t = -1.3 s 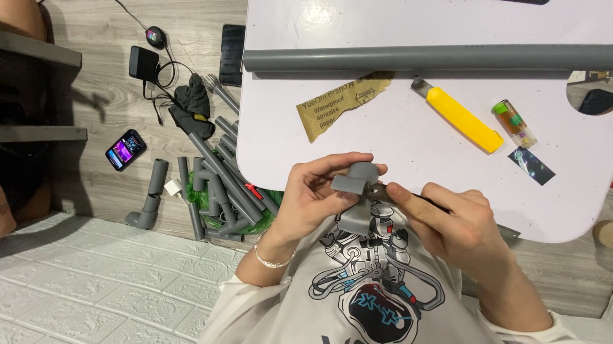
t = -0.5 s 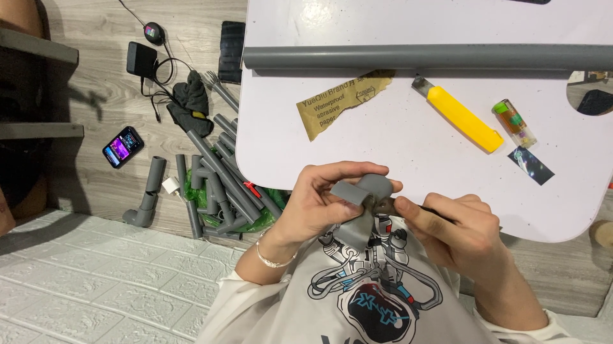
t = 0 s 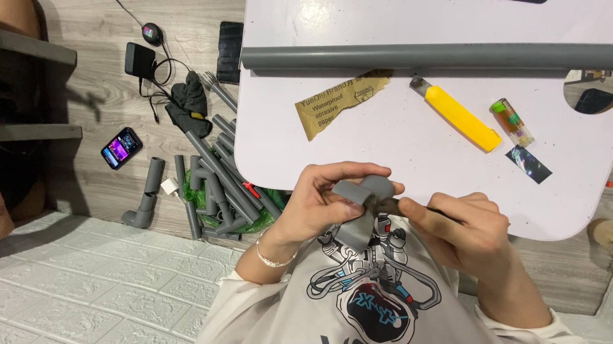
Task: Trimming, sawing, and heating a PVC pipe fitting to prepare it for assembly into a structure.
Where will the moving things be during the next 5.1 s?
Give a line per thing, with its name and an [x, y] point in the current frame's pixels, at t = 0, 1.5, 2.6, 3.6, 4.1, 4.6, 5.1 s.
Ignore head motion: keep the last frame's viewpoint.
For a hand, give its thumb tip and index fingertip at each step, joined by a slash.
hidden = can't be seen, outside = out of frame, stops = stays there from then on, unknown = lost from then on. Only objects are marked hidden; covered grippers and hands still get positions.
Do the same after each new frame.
hacksaw blade: [441, 215] [449, 215] [450, 214] [460, 219] [467, 216] [463, 219] [460, 218]
right hand: [406, 216]/[399, 204] [413, 213]/[401, 202] [413, 215]/[402, 204] [409, 204]/[413, 212] [407, 208]/[415, 212] [421, 215]/[419, 220] [413, 216]/[406, 213]

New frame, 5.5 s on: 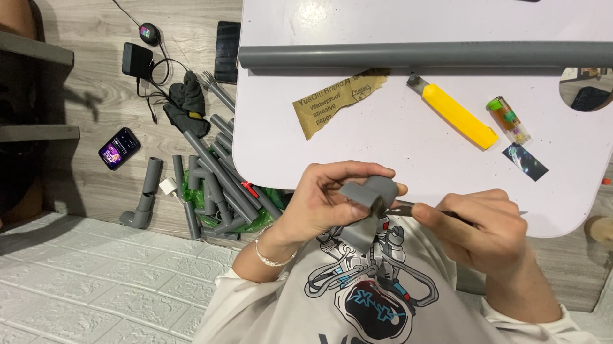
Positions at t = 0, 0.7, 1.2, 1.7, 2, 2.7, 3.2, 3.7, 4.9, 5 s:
gray cut PVC pipe fitting: [370, 203] [368, 196] [367, 192] [385, 182] [387, 173] [375, 173] [314, 179] [272, 158] [288, 155] [288, 158]
hacksaw blade: [454, 214] [452, 216] [456, 214] [461, 193] [478, 168] [469, 168] [458, 229] [434, 157] [418, 151] [418, 151]
left hand: [367, 216]/[387, 173] [365, 209]/[381, 165] [367, 206]/[376, 157] [382, 201]/[380, 147] [384, 194]/[378, 144] [373, 194]/[374, 147] [317, 192]/[316, 146] [278, 162]/[270, 128] [289, 157]/[286, 129] [292, 162]/[289, 129]
right hand: [418, 215]/[412, 210] [411, 211]/[398, 204] [421, 213]/[416, 200] [448, 196]/[438, 171] [457, 177]/[457, 155] [457, 170]/[449, 154] [427, 247]/[407, 198] [376, 161]/[374, 149] [480, 198]/[475, 191] [485, 193]/[480, 186]

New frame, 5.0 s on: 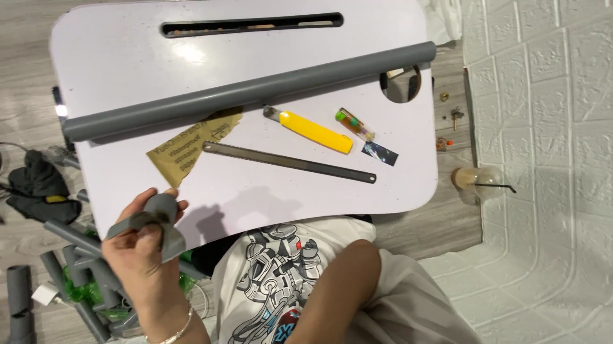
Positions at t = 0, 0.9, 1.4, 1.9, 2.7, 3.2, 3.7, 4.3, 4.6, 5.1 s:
gray cut PVC pipe fitting: [156, 222] [201, 220] [217, 226] [216, 226] [218, 225] [219, 224] [212, 224] [184, 240] [183, 245] [193, 246]
hacksaw blade: [289, 163] [289, 163] [289, 163] [289, 163] [289, 163] [289, 163] [289, 163] [294, 172] [300, 185] [299, 211]
green-topped lighter: [354, 124] [356, 127] [281, 212] [273, 215] [269, 217] [267, 216] [328, 152] [354, 138] stops
left hand: [160, 225]/[150, 190] [207, 229]/[186, 190] [237, 229]/[210, 187] [233, 228]/[202, 190] [234, 227]/[204, 189] [234, 226]/[206, 188] [218, 236]/[207, 189] [176, 253]/[195, 200] [175, 258]/[192, 208] [186, 259]/[207, 207]
right hand: [339, 195]/[335, 190] [353, 133]/[342, 111] [279, 220]/[253, 200] [270, 219]/[255, 209] [270, 216]/[253, 204] [271, 213]/[254, 202] [325, 155]/[318, 125] [280, 181]/[275, 159] [272, 187]/[274, 176] [293, 231]/[262, 225]

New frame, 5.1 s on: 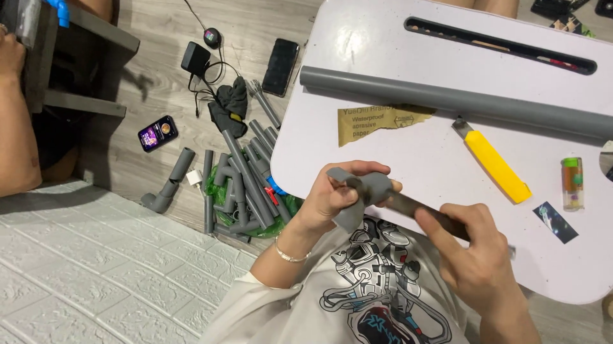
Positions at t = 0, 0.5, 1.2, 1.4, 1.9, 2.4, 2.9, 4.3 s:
gray cut PVC pipe fitting: [362, 194] [372, 207] [376, 202] [376, 203] [380, 203] [378, 204] [379, 207] [388, 211]
hacksaw blade: [445, 222] [474, 233] [493, 234] [486, 234] [504, 245] [506, 247] [468, 254] [482, 251]
left hand: [357, 200]/[385, 170] [367, 212]/[403, 184] [369, 207]/[403, 184] [370, 209]/[406, 184] [376, 212]/[403, 182] [375, 213]/[402, 182] [373, 213]/[409, 192] [385, 217]/[414, 186]
right hand: [434, 235]/[416, 212] [439, 224]/[433, 218] [458, 223]/[454, 224] [447, 226]/[440, 221] [446, 224]/[472, 218] [447, 226]/[497, 230] [429, 251]/[418, 231] [449, 251]/[444, 225]

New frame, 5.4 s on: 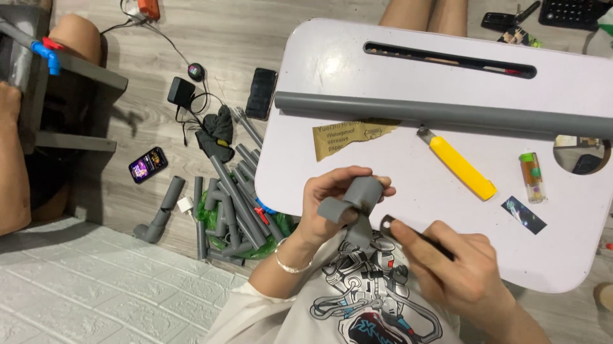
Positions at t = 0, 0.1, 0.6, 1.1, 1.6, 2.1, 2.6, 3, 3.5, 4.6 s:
gray cut PVC pipe fitting: [357, 205] [360, 206] [360, 203] [363, 200] [362, 205] [367, 208] [364, 207] [399, 199] [408, 193] [398, 190]
hacksaw blade: [441, 250] [441, 245] [450, 236] [416, 234] [440, 239] [444, 245] [456, 240] [452, 210] [455, 201] [453, 203]
left hand: [358, 221]/[367, 172] [363, 222]/[371, 172] [360, 217]/[372, 171] [360, 211]/[381, 172] [358, 215]/[381, 176] [360, 217]/[387, 181] [360, 213]/[386, 179] [392, 218]/[397, 163] [401, 214]/[401, 154] [390, 209]/[403, 157]
right hand: [407, 249]/[396, 226] [407, 241]/[394, 219] [418, 232]/[408, 208] [393, 228]/[375, 206] [405, 230]/[401, 205] [410, 231]/[410, 212] [427, 225]/[431, 208] [418, 203]/[416, 176] [421, 205]/[420, 169] [419, 204]/[414, 168]

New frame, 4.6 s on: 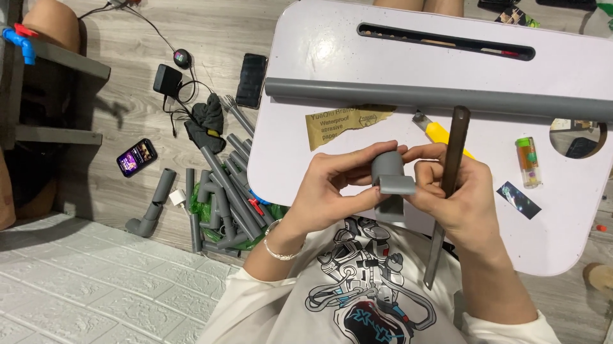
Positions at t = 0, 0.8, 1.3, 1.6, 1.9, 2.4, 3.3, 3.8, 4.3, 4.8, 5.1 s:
gray cut PVC pipe fitting: [391, 180] [390, 180] [387, 179] [373, 175] [366, 192] [371, 206] [374, 208] [370, 197] [366, 198] [368, 193] [367, 192]
hacksaw blade: [446, 191] [444, 189] [443, 188] [448, 191] [447, 221] [441, 229] [443, 229] [439, 228] [441, 228] [449, 232] [450, 233]
left hand: [383, 199]/[395, 145] [380, 201]/[392, 139] [382, 199]/[391, 141] [368, 188]/[381, 139] [360, 201]/[386, 160] [366, 218]/[390, 177] [371, 217]/[394, 181] [363, 206]/[387, 173] [362, 207]/[384, 173] [369, 216]/[382, 165] [369, 213]/[382, 167]
right hand: [412, 193]/[407, 157] [409, 191]/[407, 154] [404, 190]/[403, 154] [417, 185]/[415, 140] [410, 214]/[405, 186] [405, 225]/[398, 206] [409, 220]/[400, 206] [404, 212]/[391, 197] [401, 217]/[384, 199] [408, 230]/[389, 202] [408, 229]/[389, 201]

